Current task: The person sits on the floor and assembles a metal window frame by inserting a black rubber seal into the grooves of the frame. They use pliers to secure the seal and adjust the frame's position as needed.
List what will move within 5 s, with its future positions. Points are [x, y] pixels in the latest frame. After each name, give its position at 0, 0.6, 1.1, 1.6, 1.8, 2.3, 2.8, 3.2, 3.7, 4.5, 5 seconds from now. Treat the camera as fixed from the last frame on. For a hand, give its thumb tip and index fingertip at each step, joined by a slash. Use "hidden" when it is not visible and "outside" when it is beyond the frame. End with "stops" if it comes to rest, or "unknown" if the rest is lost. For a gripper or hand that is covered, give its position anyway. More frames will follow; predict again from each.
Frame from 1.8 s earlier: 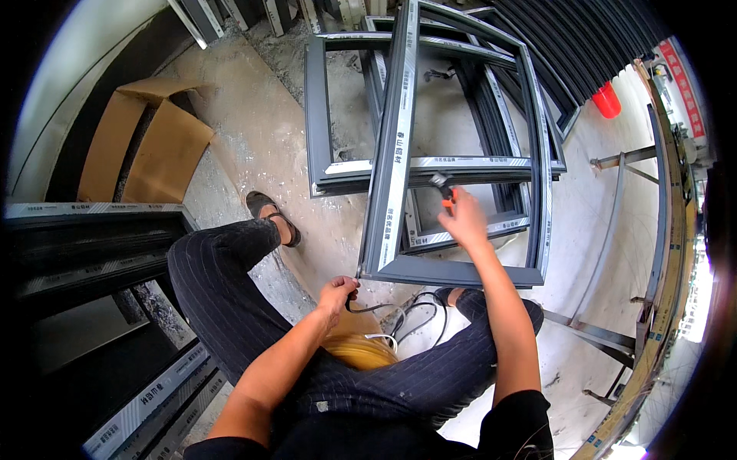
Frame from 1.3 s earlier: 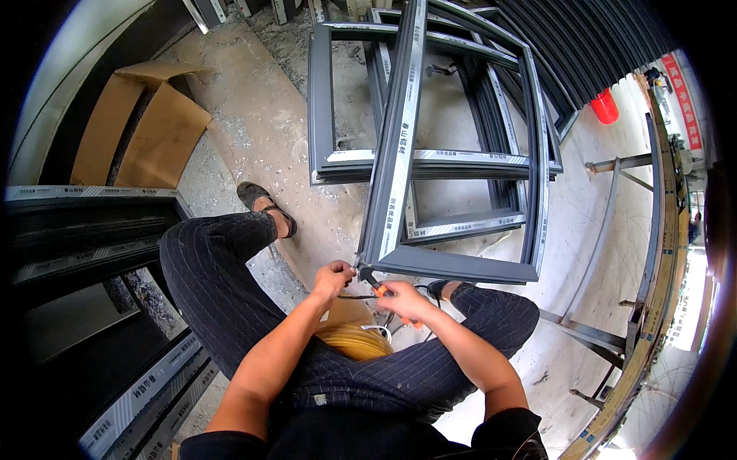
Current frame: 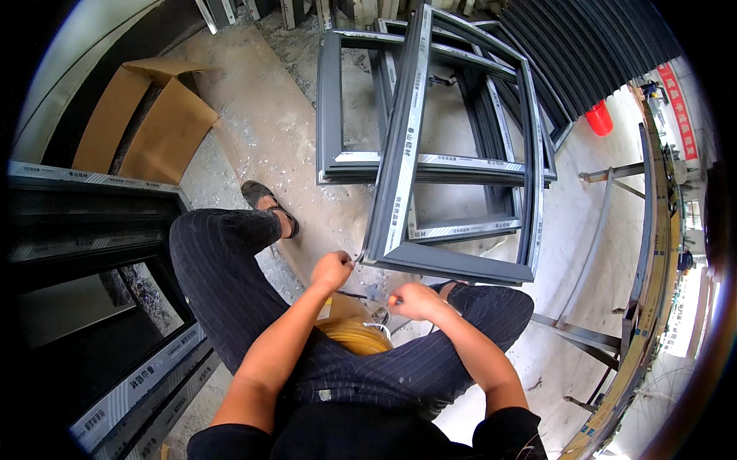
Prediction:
grey metal window frame: [463, 147] [463, 147] [463, 147] [463, 147] [463, 147] [463, 147] [467, 153] [469, 154] [468, 154] [426, 131] [425, 138]
orange-handled pliers: [391, 302] [421, 220] stops
black rubber seal strip: [362, 298] [398, 298] [397, 298] [397, 298] [384, 291] [417, 292] [421, 291] [423, 293] [424, 294] [435, 289] [456, 288]
left hand: [352, 263]/[347, 264] [358, 258]/[358, 264] [356, 258]/[356, 262] [353, 252]/[357, 259] [348, 255]/[358, 260] [357, 259]/[356, 261] [353, 258]/[354, 261] [364, 262]/[362, 265] [357, 256]/[358, 261] [288, 182]/[292, 189] [300, 190]/[301, 194]
right hand: [393, 306]/[397, 299] [424, 228]/[427, 213] [415, 232]/[418, 216] [441, 230]/[444, 229] [385, 300]/[389, 287] [434, 308]/[437, 294] [439, 282]/[441, 279] [439, 283]/[440, 281] [437, 282]/[438, 280] [463, 307]/[466, 295] [497, 292]/[497, 292]

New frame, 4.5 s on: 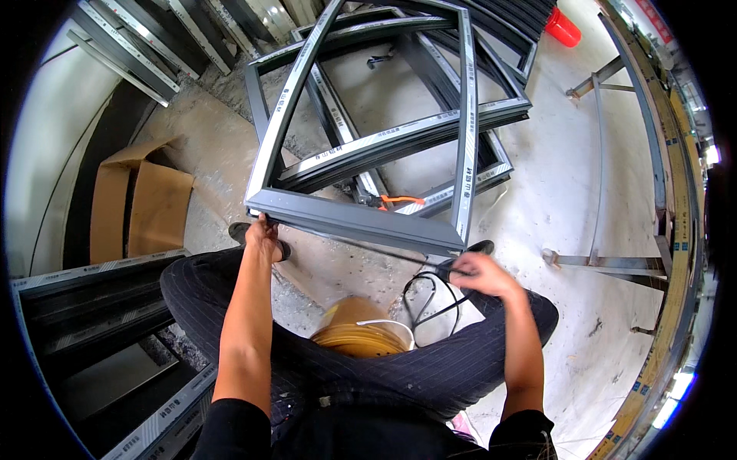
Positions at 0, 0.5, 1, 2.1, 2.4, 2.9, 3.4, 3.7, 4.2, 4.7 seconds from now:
grey metal window frame: [380, 115] [379, 122] [389, 119] [388, 118] [389, 117] [388, 120] [393, 124] [394, 126] [391, 115] [384, 116]
black rubber seal strip: [428, 269] [448, 262] [452, 263] [451, 264] [454, 264] [452, 264] [454, 264] [455, 263] [429, 274] [428, 296]
left hand: [267, 211]/[272, 215] [276, 214]/[279, 218] [317, 224]/[320, 229] [303, 223]/[304, 227] [257, 210]/[266, 215] [395, 242]/[395, 246] [415, 246]/[411, 252] [397, 246]/[393, 252] [291, 221]/[310, 228] [285, 219]/[300, 218]
right hand: [459, 282]/[460, 267] [495, 254]/[496, 255] [484, 265]/[486, 264] [478, 265]/[482, 264] [474, 266]/[479, 265] [472, 264]/[476, 264] [467, 265]/[472, 266] [470, 265]/[475, 264] [438, 242]/[445, 222] [403, 257]/[414, 238]

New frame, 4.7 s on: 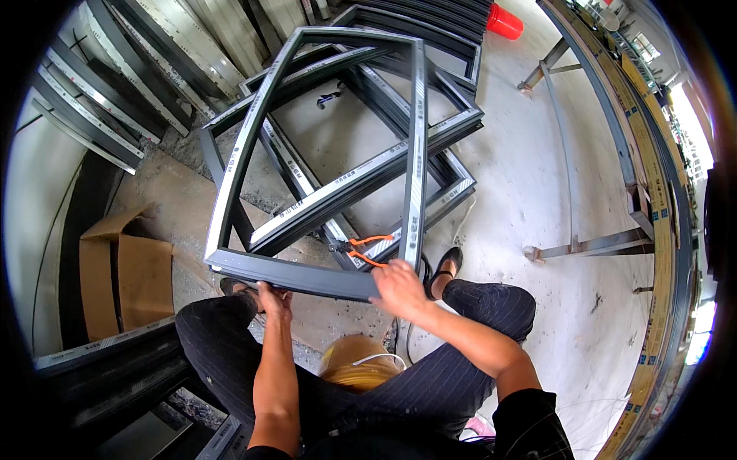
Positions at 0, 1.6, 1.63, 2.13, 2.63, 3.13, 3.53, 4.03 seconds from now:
grey metal window frame: [332, 161] [325, 171] [325, 172] [318, 179] [325, 178] stops
orange-handled pliers: [357, 247] [357, 247] [357, 247] [360, 280] [363, 317] [350, 321] stops
black rubber seal strip: [410, 328] [364, 328] [365, 328] [357, 332] [362, 333] [356, 337] stops
left hand: [260, 279]/[274, 275] [331, 328]/[338, 328] [333, 327]/[340, 327] [336, 327]/[345, 327] [335, 325]/[341, 326] [332, 329]/[336, 330] stops
right hand: [378, 296]/[383, 276] [385, 265]/[389, 245] [381, 265]/[384, 243] [381, 263]/[382, 244] [381, 323]/[374, 310] [371, 324]/[360, 313] stops

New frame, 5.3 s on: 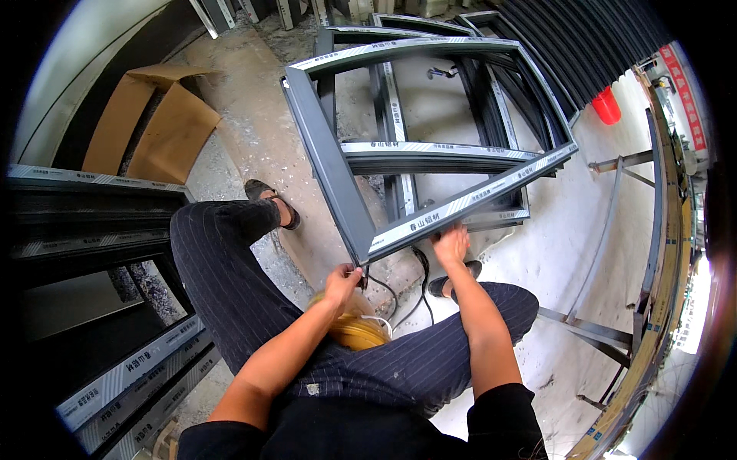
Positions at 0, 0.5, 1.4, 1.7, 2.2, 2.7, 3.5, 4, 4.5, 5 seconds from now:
grey metal window frame: [424, 136] [424, 136] [424, 136] [424, 136] [424, 136] [424, 136] [427, 134] [425, 132] [424, 128] [418, 106]
orange-handled pliers: [436, 233] [417, 214] [419, 221] stops
black rubber seal strip: [389, 290] [389, 286] [376, 276] [372, 278] [368, 277] [370, 274] [377, 286] [380, 268] [451, 224] [398, 175]
left hand: [358, 269]/[357, 271] [360, 272]/[358, 275] [344, 236]/[346, 241] [345, 231]/[347, 238] [350, 242]/[346, 249] [358, 260]/[353, 264] [364, 261]/[360, 263] [369, 261]/[366, 264] [365, 265]/[362, 272] [254, 178]/[258, 183]
right hand: [431, 235]/[446, 222] [416, 222]/[429, 204] [382, 281]/[382, 281] [379, 281]/[378, 284] [377, 279]/[374, 280] [379, 273]/[380, 274] [380, 263]/[386, 262] [397, 276]/[402, 267] [490, 182]/[497, 173] [405, 167]/[416, 167]

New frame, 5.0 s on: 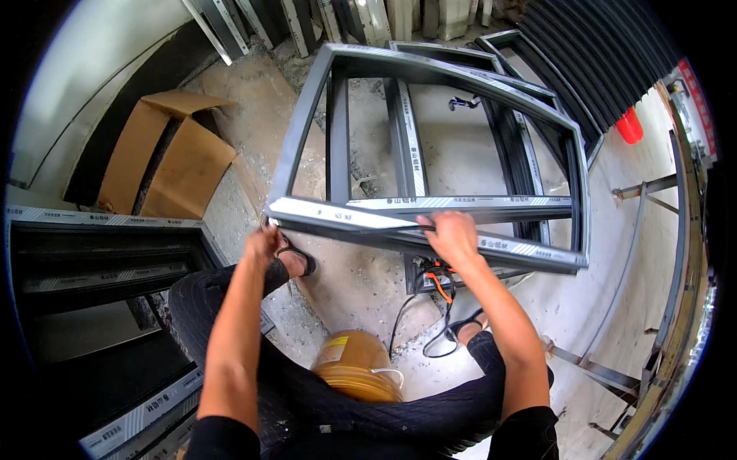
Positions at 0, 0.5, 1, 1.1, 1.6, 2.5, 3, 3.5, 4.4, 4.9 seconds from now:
grey metal window frame: [438, 149] [415, 154] [420, 155] [423, 157] [432, 155] [433, 159] [439, 161] [459, 166] [444, 165] [467, 171]
black rubber seal strip: [415, 230] [386, 213] [413, 260] [462, 296] [461, 280] [496, 295] [502, 296] [518, 296] [508, 295] [519, 303]
left hand: [268, 226]/[271, 231] [251, 188]/[251, 193] [262, 185]/[267, 189] [264, 183]/[269, 188] [266, 185]/[273, 187] [287, 197]/[289, 200] [306, 203]/[309, 208] [330, 212]/[333, 219] [308, 216]/[309, 225] [372, 227]/[380, 234]
right hand: [422, 227]/[434, 225] [390, 210]/[406, 217] [456, 273]/[452, 254] [510, 296]/[509, 276] [552, 312]/[554, 307] [570, 328]/[571, 325] [560, 314]/[558, 320] [568, 303]/[560, 320] [552, 302]/[549, 318] [550, 307]/[545, 314]

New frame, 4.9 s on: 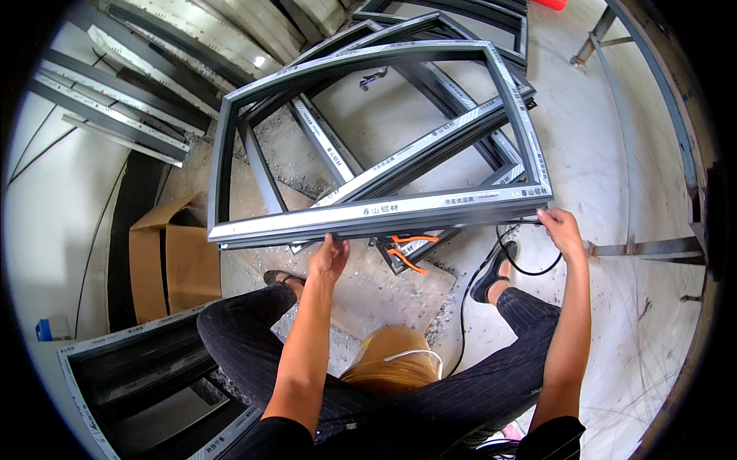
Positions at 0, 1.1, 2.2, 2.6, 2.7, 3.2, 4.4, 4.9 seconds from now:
grey metal window frame: [378, 138] [395, 138] [386, 139] [388, 138] [386, 137] [377, 140] stops
left hand: [329, 234]/[339, 236] [350, 233]/[358, 241] [324, 237]/[327, 241] [298, 240]/[304, 245] [300, 243]/[305, 247] [299, 241]/[304, 248] [283, 240]/[291, 248] [304, 241]/[306, 247]
right hand: [540, 214]/[542, 224] [543, 211]/[548, 207] [541, 216]/[547, 213] stops

